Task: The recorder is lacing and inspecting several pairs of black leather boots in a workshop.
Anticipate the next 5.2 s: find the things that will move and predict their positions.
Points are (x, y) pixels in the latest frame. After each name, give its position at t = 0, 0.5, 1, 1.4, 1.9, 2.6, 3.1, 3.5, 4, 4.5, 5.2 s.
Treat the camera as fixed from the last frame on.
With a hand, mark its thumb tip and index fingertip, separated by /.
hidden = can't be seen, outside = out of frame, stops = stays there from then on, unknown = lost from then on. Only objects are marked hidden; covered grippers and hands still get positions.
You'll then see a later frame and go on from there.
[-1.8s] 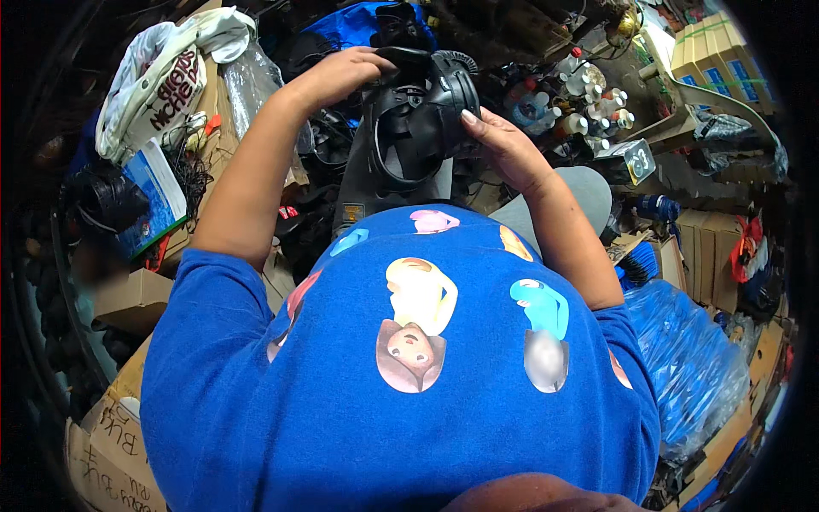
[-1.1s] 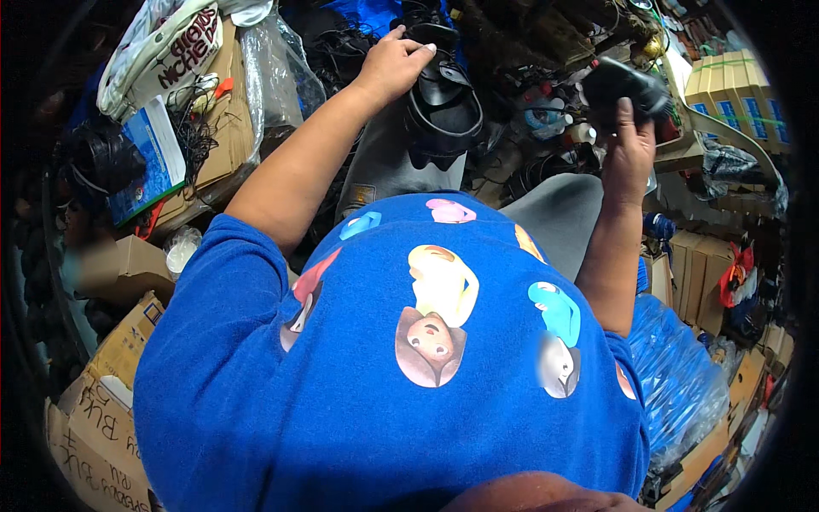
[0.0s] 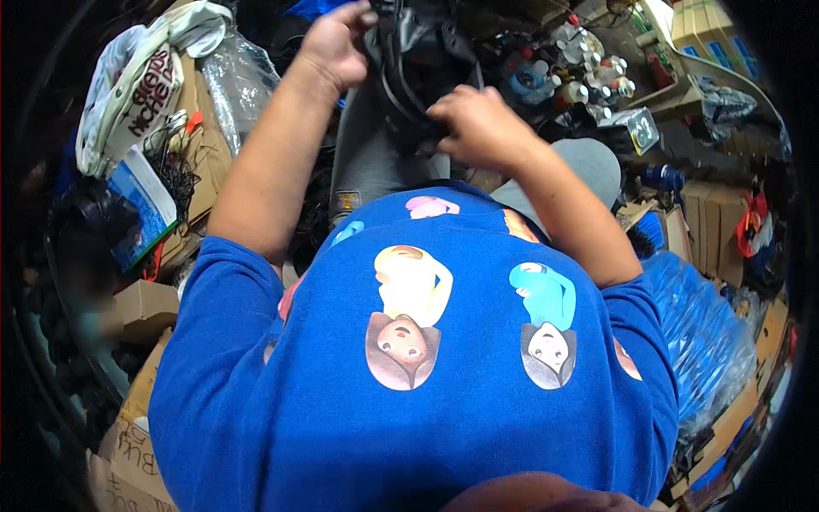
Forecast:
stack of black leather shoe uppers: (429, 64) (545, 114) (526, 157) (519, 153) (513, 145) (545, 105) (590, 54) (427, 50) (436, 47) (415, 46) (524, 138)
black leather shoe upper: hidden hidden (470, 105) (473, 94) (470, 84) (457, 60) (474, 49) (385, 104) (388, 113) hidden hidden
left hand: (363, 4)/(373, 11) (427, 3)/(438, 15) (400, 131)/(395, 122) (459, 114)/(449, 98) (470, 122)/(443, 94) (443, 77)/(423, 38) (392, 11)/(433, 13) (364, 80)/(383, 84) (389, 67)/(391, 29) outside (410, 38)/(403, 45)
right hand: (439, 148)/(433, 118) (544, 155)/(540, 142) (530, 148)/(523, 162) (513, 157)/(512, 167) (509, 161)/(511, 162) (535, 149)/(539, 144) (577, 88)/(569, 69) (427, 89)/(428, 95) (435, 117)/(424, 98) (425, 88)/(422, 40) (529, 163)/(525, 148)

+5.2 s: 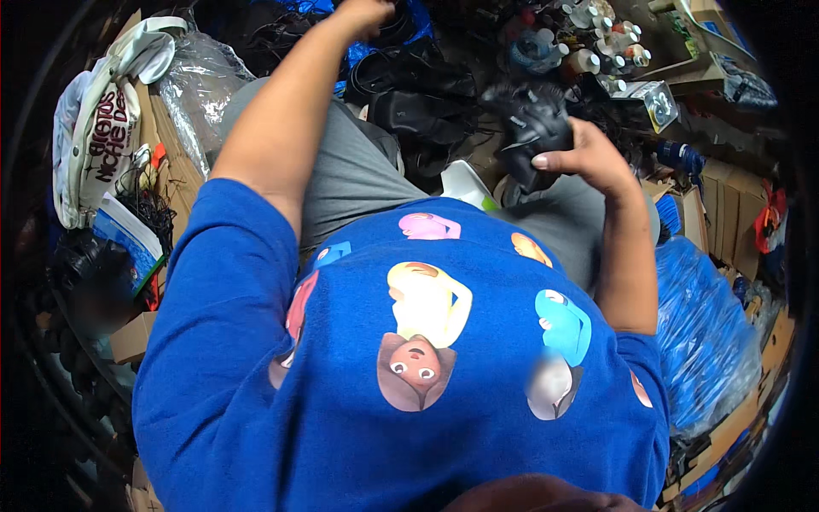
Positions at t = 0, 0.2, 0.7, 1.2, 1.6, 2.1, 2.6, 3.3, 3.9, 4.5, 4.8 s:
stack of black leather shoe uppers: (535, 131) (502, 144) (495, 161) (490, 153) (492, 150) (516, 137) (515, 92) (380, 53) (392, 50) (352, 70) (355, 101)
black leather shoe upper: (420, 115) (420, 115) (420, 115) (420, 115) (416, 117) (456, 85) (370, 108) (357, 144) hidden hidden hidden
left hand: (394, 11)/(388, 19) (367, 63)/(365, 61) (362, 110)/(362, 106) (360, 88)/(360, 81) (388, 124)/(389, 109) (352, 82)/(378, 86) (245, 84)/(284, 62) (341, 16)/(354, 4) (344, 56)/(334, 50) (388, 114)/(375, 111) (381, 187)/(377, 161)
right hand: (540, 163)/(535, 140) (504, 167)/(502, 149) (495, 199)/(494, 177) (494, 192)/(492, 177) (491, 168)/(494, 161) (517, 132)/(514, 143) (506, 116)/(503, 116) (402, 134)/(404, 112) (405, 167)/(408, 130) (410, 171)/(395, 151) (410, 76)/(403, 58)

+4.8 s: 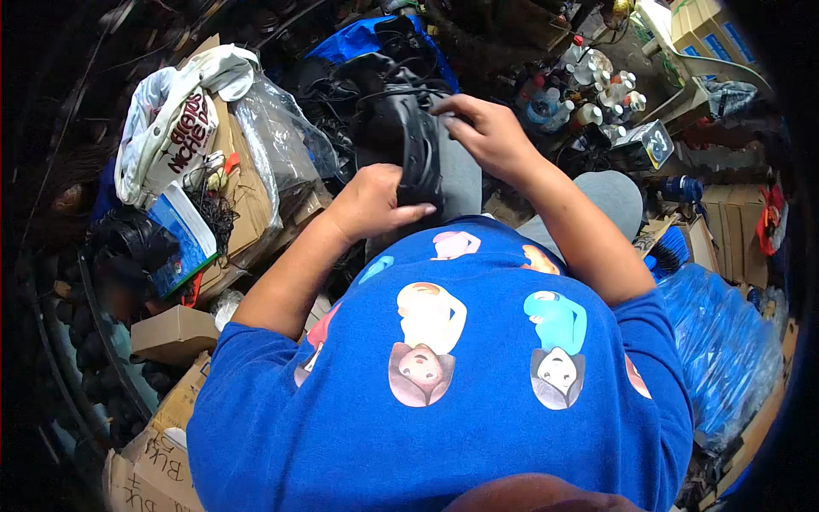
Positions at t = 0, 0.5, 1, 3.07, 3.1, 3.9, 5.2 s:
stack of black leather shoe uppers: (407, 141) (418, 138) (418, 136) (475, 121) (470, 117) (466, 133) (445, 130)
left hand: (424, 212)/(421, 191) (425, 211)/(412, 199) (473, 193)/(448, 182) (417, 93)/(426, 75) (418, 91)/(426, 69) (411, 88)/(420, 90) (432, 33)/(436, 46)
right hand: (448, 123)/(442, 110) (464, 98)/(448, 101) (514, 112)/(519, 128) (449, 64)/(444, 57) (448, 64)/(443, 58) (473, 58)/(463, 58) (471, 51)/(462, 47)

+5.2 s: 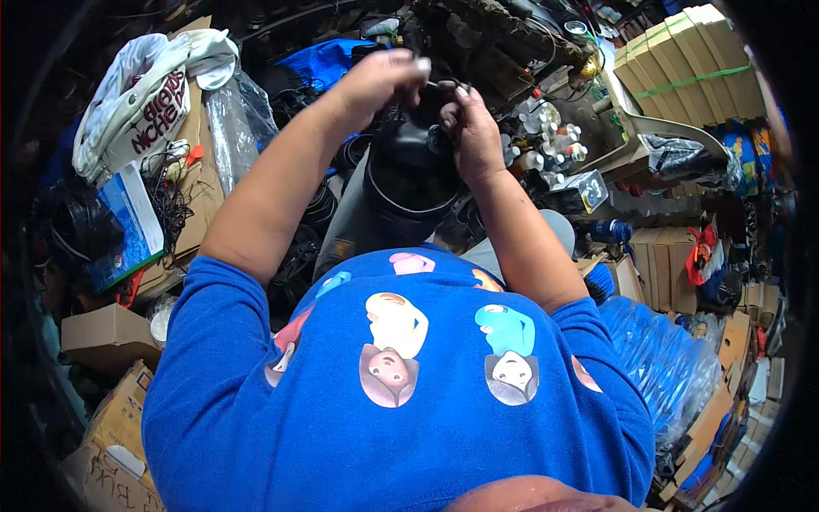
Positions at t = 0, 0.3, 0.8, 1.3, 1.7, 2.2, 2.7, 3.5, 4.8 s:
stack of black leather shoe uppers: (415, 160) (407, 176) (424, 171) (422, 172) (421, 166) (412, 161) (394, 159) (420, 174) (419, 165)
left hand: (428, 70)/(426, 82) (540, 129)/(542, 115) (395, 165)/(386, 156) (426, 99)/(441, 85) (420, 83)/(430, 75) (361, 60)/(346, 56) (370, 110)/(369, 97) (404, 131)/(388, 129) (422, 109)/(424, 73)
right hand: (454, 93)/(445, 88) (418, 110)/(412, 102) (437, 107)/(429, 107) (444, 92)/(445, 82) (451, 102)/(456, 94) (487, 131)/(492, 155) (481, 166)/(470, 153) (462, 84)/(439, 81) (440, 86)/(424, 92)

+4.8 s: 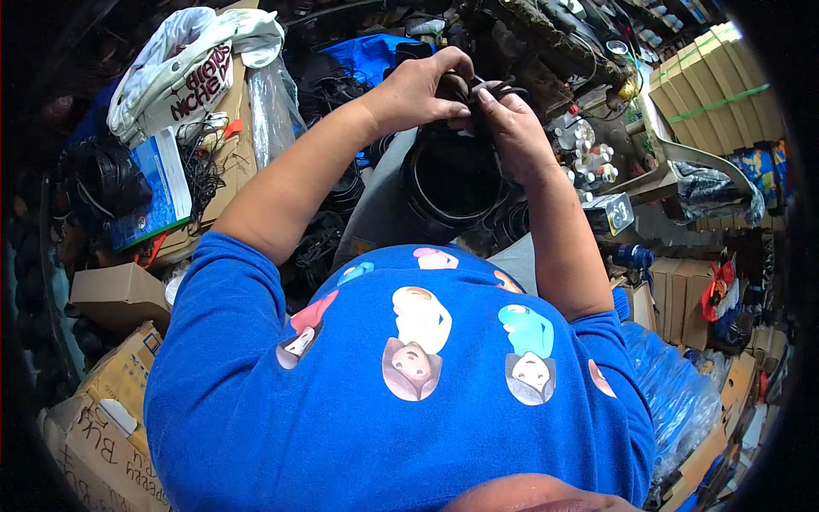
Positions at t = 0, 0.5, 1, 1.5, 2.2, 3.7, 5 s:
stack of black leather shoe uppers: (456, 164) (460, 165) (447, 173) (429, 163) (380, 189) (426, 167) (399, 154)
bundle of black leather uppers: (108, 179) (108, 179) (108, 179) (108, 179) (108, 179) (156, 82) (365, 103)
left hand: (464, 110)/(469, 76) (461, 115)/(479, 100) (451, 99)/(448, 108) (438, 74)/(437, 90) (447, 90)/(436, 87) (57, 175)/(99, 85) (403, 219)/(398, 198)
right hand: (484, 90)/(468, 94) (483, 97)/(491, 99) (472, 110)/(472, 103) (440, 108)/(447, 113) (459, 119)/(468, 136) (450, 175)/(461, 151) (435, 244)/(422, 225)

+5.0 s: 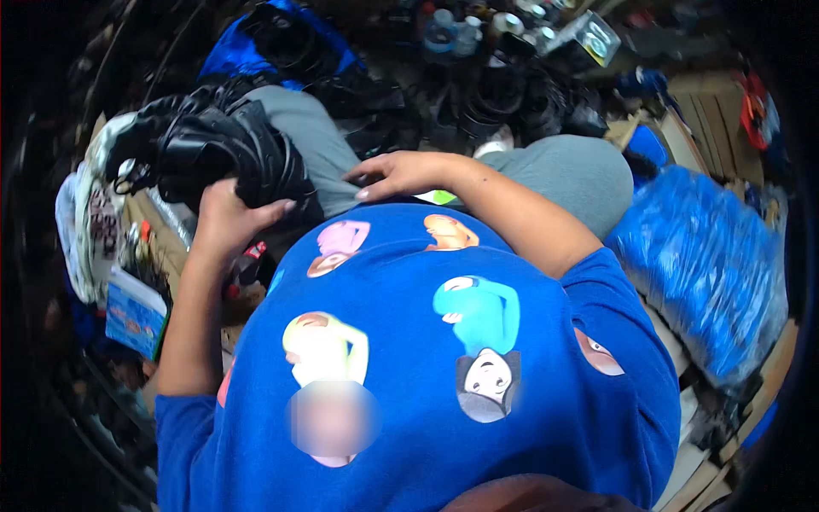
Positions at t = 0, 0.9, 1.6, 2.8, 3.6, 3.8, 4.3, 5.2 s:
stack of black leather shoe uppers: (250, 154) (118, 358) hidden hidden (131, 360) stops
bundle of black leather uppers: (179, 151) (102, 360) hidden hidden hidden hidden hidden hidden
black leather shoe upper: hidden hidden (352, 139) (354, 143) (246, 103) (241, 133) (307, 113) (344, 135)
black leather shoe upper: hidden hidden (444, 103) (448, 91) (466, 51) (425, 35) (299, 64) (280, 93)
left hand: (292, 209)/(281, 188) (127, 324)/(116, 328) (147, 196)/(140, 189) (377, 181)/(384, 166) (149, 157)/(165, 123) (223, 179)/(238, 132) (299, 178)/(296, 141) (302, 75)/(305, 61)
right hand: (360, 200)/(352, 180) (407, 134)/(408, 129) (527, 16)/(526, 33) (456, 128)/(456, 127) (546, 47)/(504, 41) (503, 28)/(475, 13) (334, 101)/(327, 83) (346, 146)/(341, 121)

